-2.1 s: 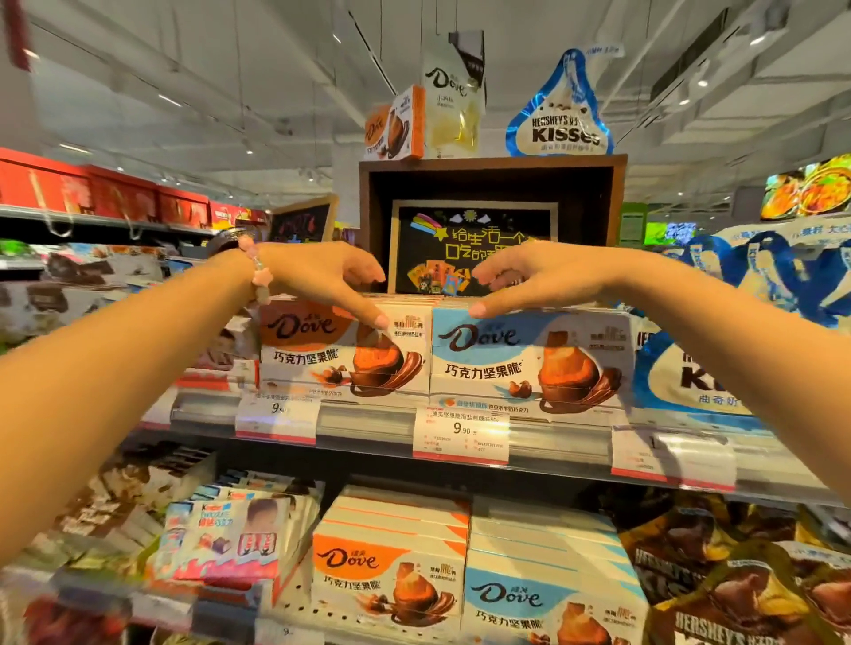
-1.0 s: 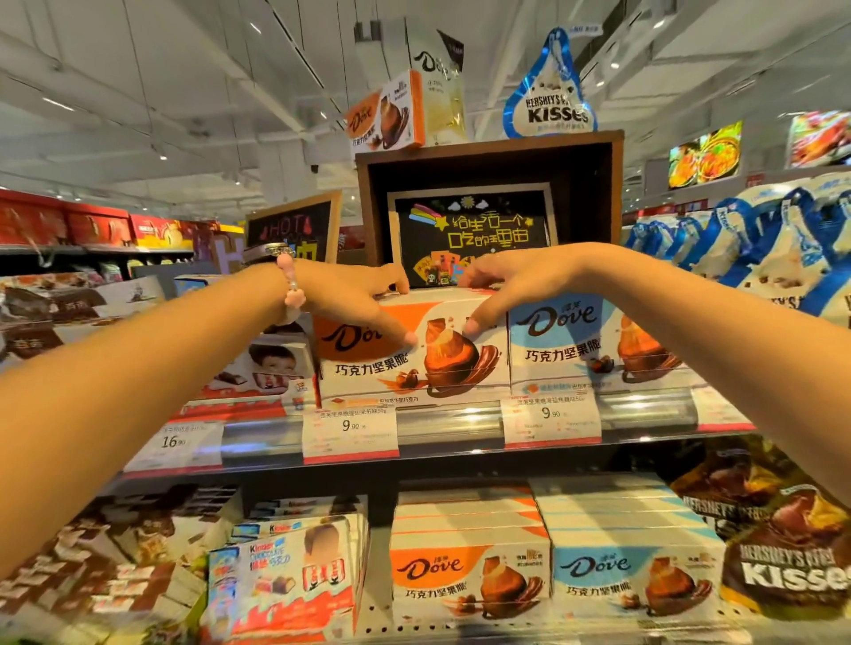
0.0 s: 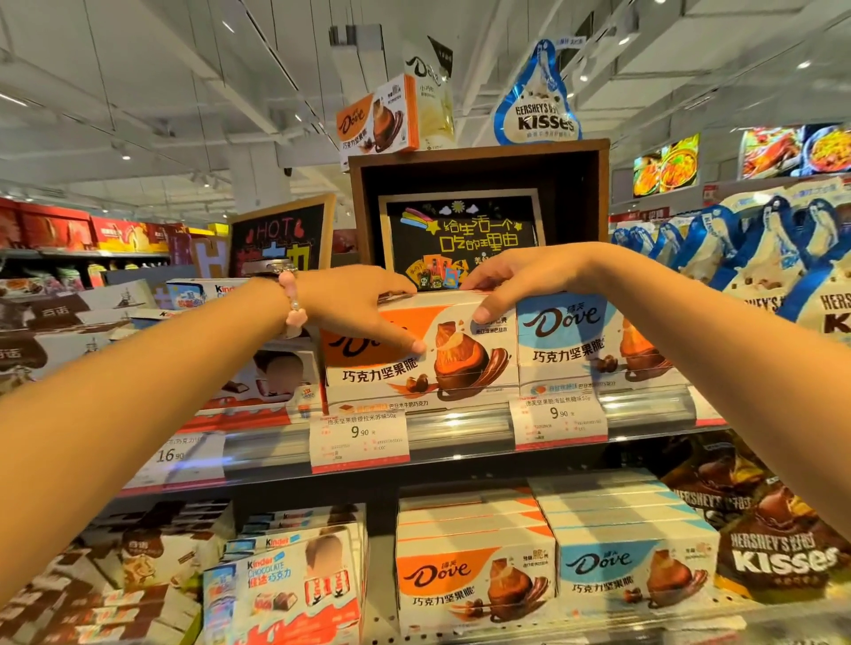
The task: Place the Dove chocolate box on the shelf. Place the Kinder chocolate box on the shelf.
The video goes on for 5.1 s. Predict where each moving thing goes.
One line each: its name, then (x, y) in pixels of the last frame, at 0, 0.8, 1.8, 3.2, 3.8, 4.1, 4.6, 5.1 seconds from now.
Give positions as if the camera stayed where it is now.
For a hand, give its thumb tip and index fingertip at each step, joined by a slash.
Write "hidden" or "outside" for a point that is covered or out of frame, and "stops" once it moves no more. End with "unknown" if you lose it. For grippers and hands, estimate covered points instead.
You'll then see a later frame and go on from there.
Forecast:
Kinder chocolate box: (259, 374) (259, 374) (246, 367) (238, 348) (242, 336) (242, 351) (252, 374) (255, 376)
Kinder chocolate box: hidden hidden (127, 304) (127, 304) (127, 304) (127, 304) (127, 304) (151, 314)
left hand: (422, 355)/(417, 305) (384, 325)/(401, 317) (188, 371)/(206, 341) (179, 342)/(208, 341) (172, 327)/(206, 326) (178, 346)/(210, 335) (190, 363)/(206, 325) (196, 368)/(218, 309)
right hand: (473, 325)/(462, 309) (480, 332)/(461, 311) (248, 367)/(267, 340) (244, 330)/(247, 321) (239, 306)/(265, 308) (246, 331)/(271, 321) (270, 353)/(286, 328) (264, 301)/(282, 293)

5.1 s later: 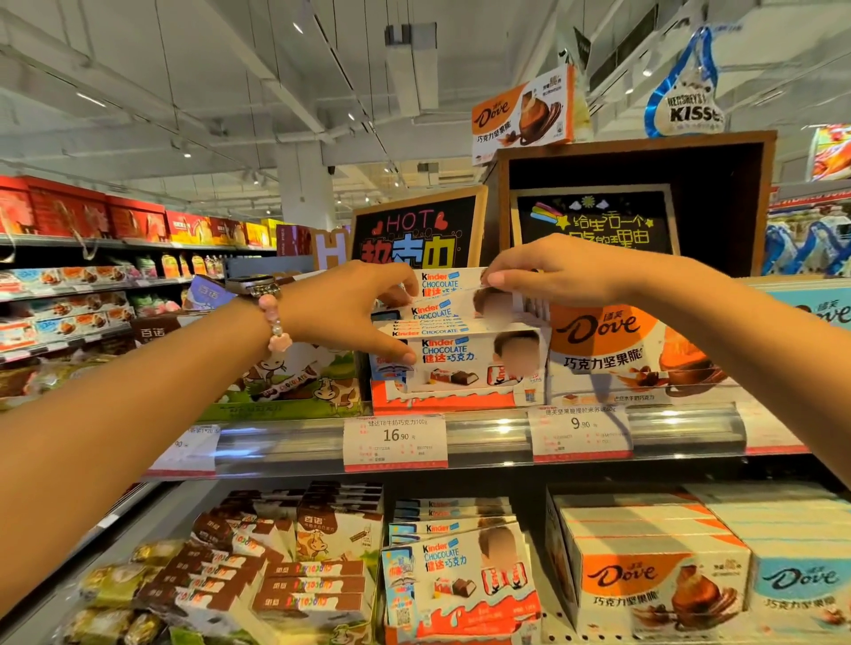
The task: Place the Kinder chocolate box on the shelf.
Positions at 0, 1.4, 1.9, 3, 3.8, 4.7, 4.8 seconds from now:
left hand: (417, 353)/(422, 296) (425, 304)/(420, 304) (411, 288)/(422, 280) (423, 367)/(430, 291) (430, 355)/(439, 316) (425, 365)/(412, 337) (422, 365)/(412, 337)
right hand: (484, 289)/(479, 283) (491, 289)/(483, 291) (497, 280)/(485, 281) (506, 273)/(481, 283) (514, 290)/(483, 296) (494, 355)/(488, 328) (491, 361)/(494, 333)

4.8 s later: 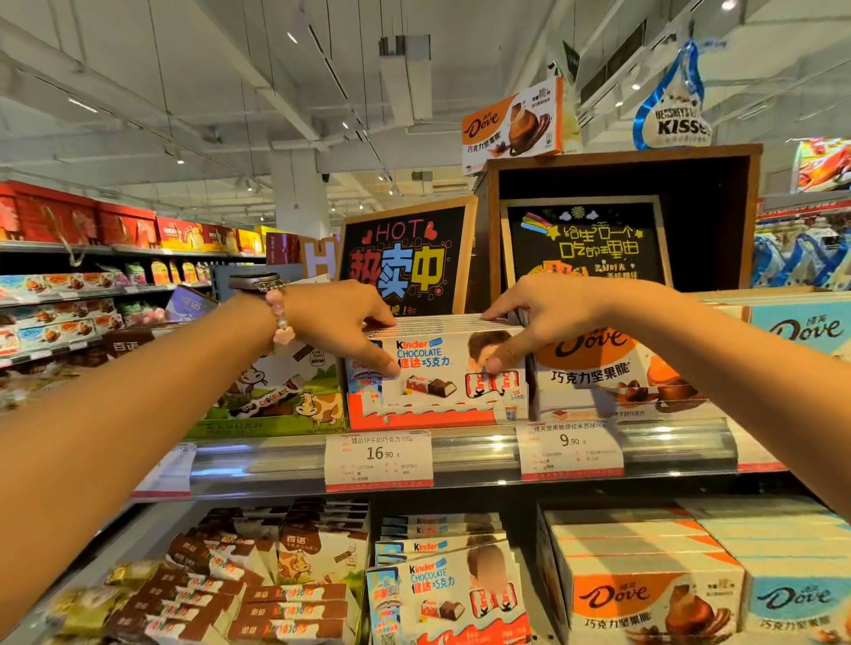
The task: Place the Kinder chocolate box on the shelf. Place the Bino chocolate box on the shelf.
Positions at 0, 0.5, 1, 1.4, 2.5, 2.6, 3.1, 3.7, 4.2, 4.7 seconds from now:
Bino chocolate box with cow picture: hidden hidden hidden (272, 304) (289, 310) (290, 311) (283, 315) hidden hidden hidden
left hand: (407, 379)/(398, 349) (404, 371)/(416, 328) (404, 370)/(406, 321) (272, 357)/(280, 285) (223, 363)/(264, 297) (225, 364)/(270, 300) (194, 383)/(240, 296) (197, 379)/(217, 308) (197, 377)/(208, 325) (116, 388)/(179, 322)
right hand: (478, 375)/(482, 346) (487, 373)/(485, 324) (482, 372)/(474, 315) (339, 281)/(322, 256) (319, 292)/(313, 295) (320, 292)/(315, 299) (268, 298)/(297, 302) (217, 310)/(232, 307) (204, 307)/(222, 321) (313, 377)/(341, 298)

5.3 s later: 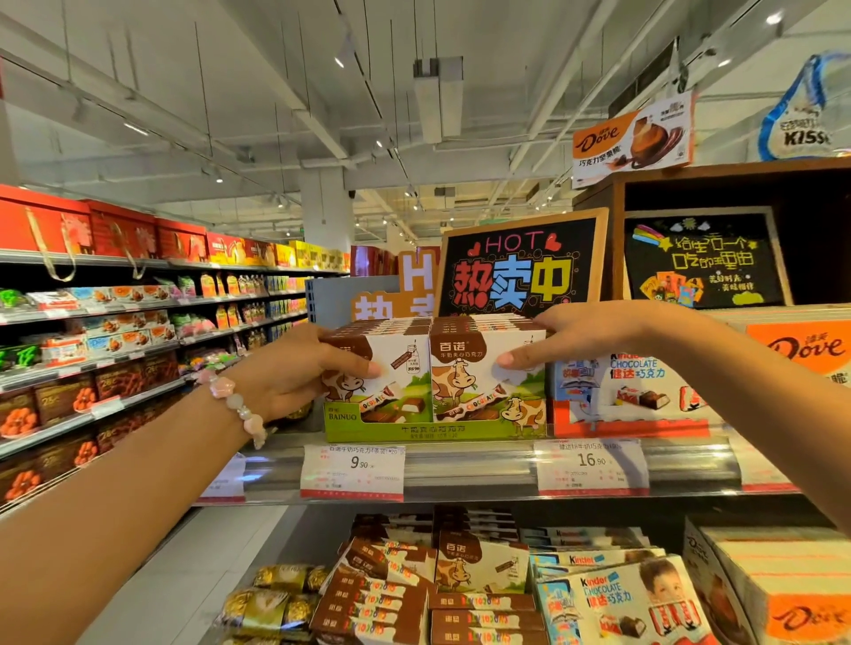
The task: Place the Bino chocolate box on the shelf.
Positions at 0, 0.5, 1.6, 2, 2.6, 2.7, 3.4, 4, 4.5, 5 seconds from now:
Bino chocolate box with cow picture: hidden hidden hidden hidden hidden hidden (407, 548) (392, 545) (433, 542) (468, 546)
green display carton of Bino chocolates: (431, 585) (431, 585) (431, 585) (430, 613) (431, 607) (432, 608) (431, 610) stops
left hand: (377, 380)/(386, 352) (384, 383)/(381, 350) (378, 424)/(366, 391) outside/(417, 583) outside/(416, 545) outside/(412, 549) outside/(398, 561) outside/(375, 574) outside/(420, 552) outside/(444, 505)
right hand: (497, 364)/(507, 353) (493, 366)/(511, 360) (493, 454)/(482, 422) outside/(452, 575) (455, 635)/(447, 551) (445, 594)/(442, 544) (421, 564)/(432, 558) (396, 561)/(395, 526) (459, 534)/(449, 507) (498, 546)/(483, 513)

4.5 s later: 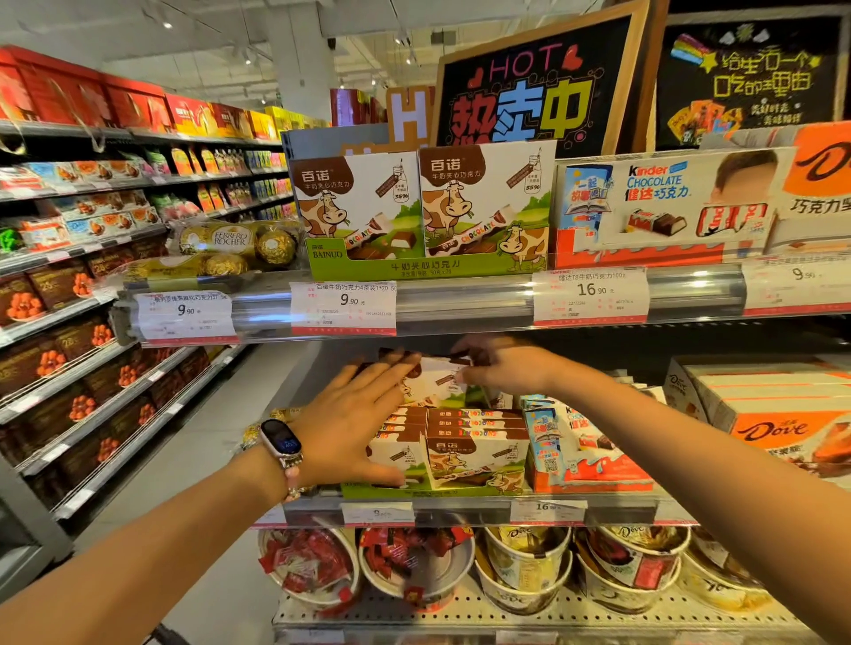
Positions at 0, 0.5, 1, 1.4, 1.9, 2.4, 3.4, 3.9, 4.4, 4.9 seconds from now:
Bino chocolate box with cow picture: (428, 380) (462, 383) (458, 369) (453, 383) (439, 361) (398, 390) hidden hidden hidden hidden
left hand: (411, 477)/(416, 389) (434, 472)/(438, 347) (430, 473)/(436, 360) (430, 475)/(448, 389) (434, 468)/(426, 369) (406, 478)/(401, 363) (415, 473)/(427, 382) (415, 470)/(424, 379) (411, 453)/(382, 396) (401, 449)/(370, 379)
right hand: (453, 372)/(444, 352) (490, 381)/(477, 356) (489, 360)/(481, 355) (483, 372)/(472, 361) (469, 336)/(465, 321) (409, 393)/(398, 383) (481, 446)/(456, 385) (470, 455)/(461, 389) (476, 446)/(492, 387) (469, 449)/(490, 367)

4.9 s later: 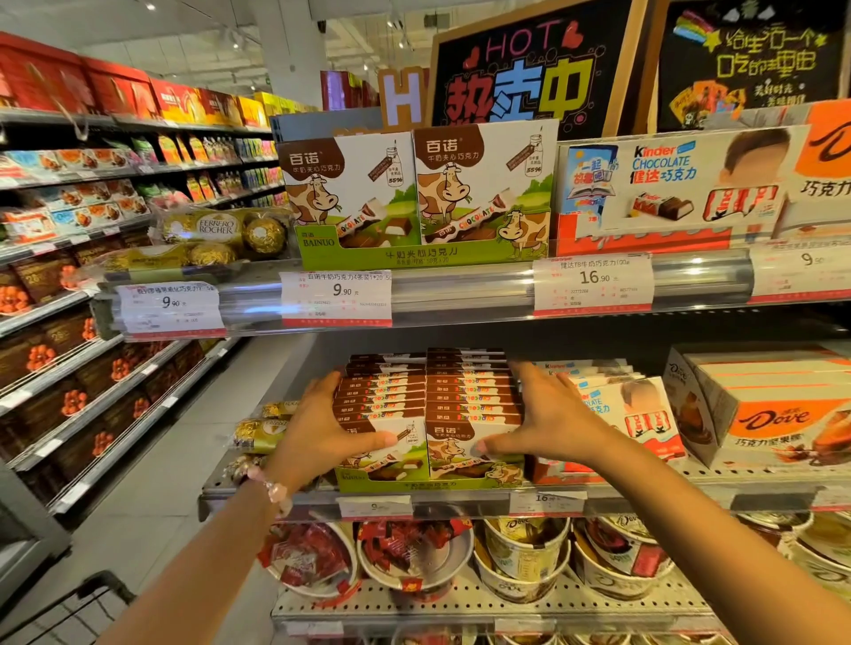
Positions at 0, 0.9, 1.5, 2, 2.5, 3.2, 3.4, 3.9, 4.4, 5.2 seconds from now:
stack of Kinder chocolate boxes: (609, 416) (609, 416) (609, 416) (609, 416) (609, 416) (672, 409) (676, 408) (701, 393) (672, 405) (667, 410)
left hand: (399, 442)/(366, 371) (401, 455)/(399, 369) (388, 457)/(418, 410) (394, 454)/(406, 405) (492, 442)/(478, 362) (559, 437)/(558, 403) (565, 435)/(562, 402) (631, 445)/(548, 406) (577, 436)/(572, 402) (578, 439)/(563, 373)
right hand: (468, 442)/(488, 358) (446, 463)/(442, 372) (484, 441)/(459, 348) (469, 442)/(452, 362) (555, 396)/(534, 356) (628, 435)/(597, 400) (629, 432)/(595, 404) (627, 440)/(603, 369) (632, 441)/(592, 375) (615, 415)/(586, 374)

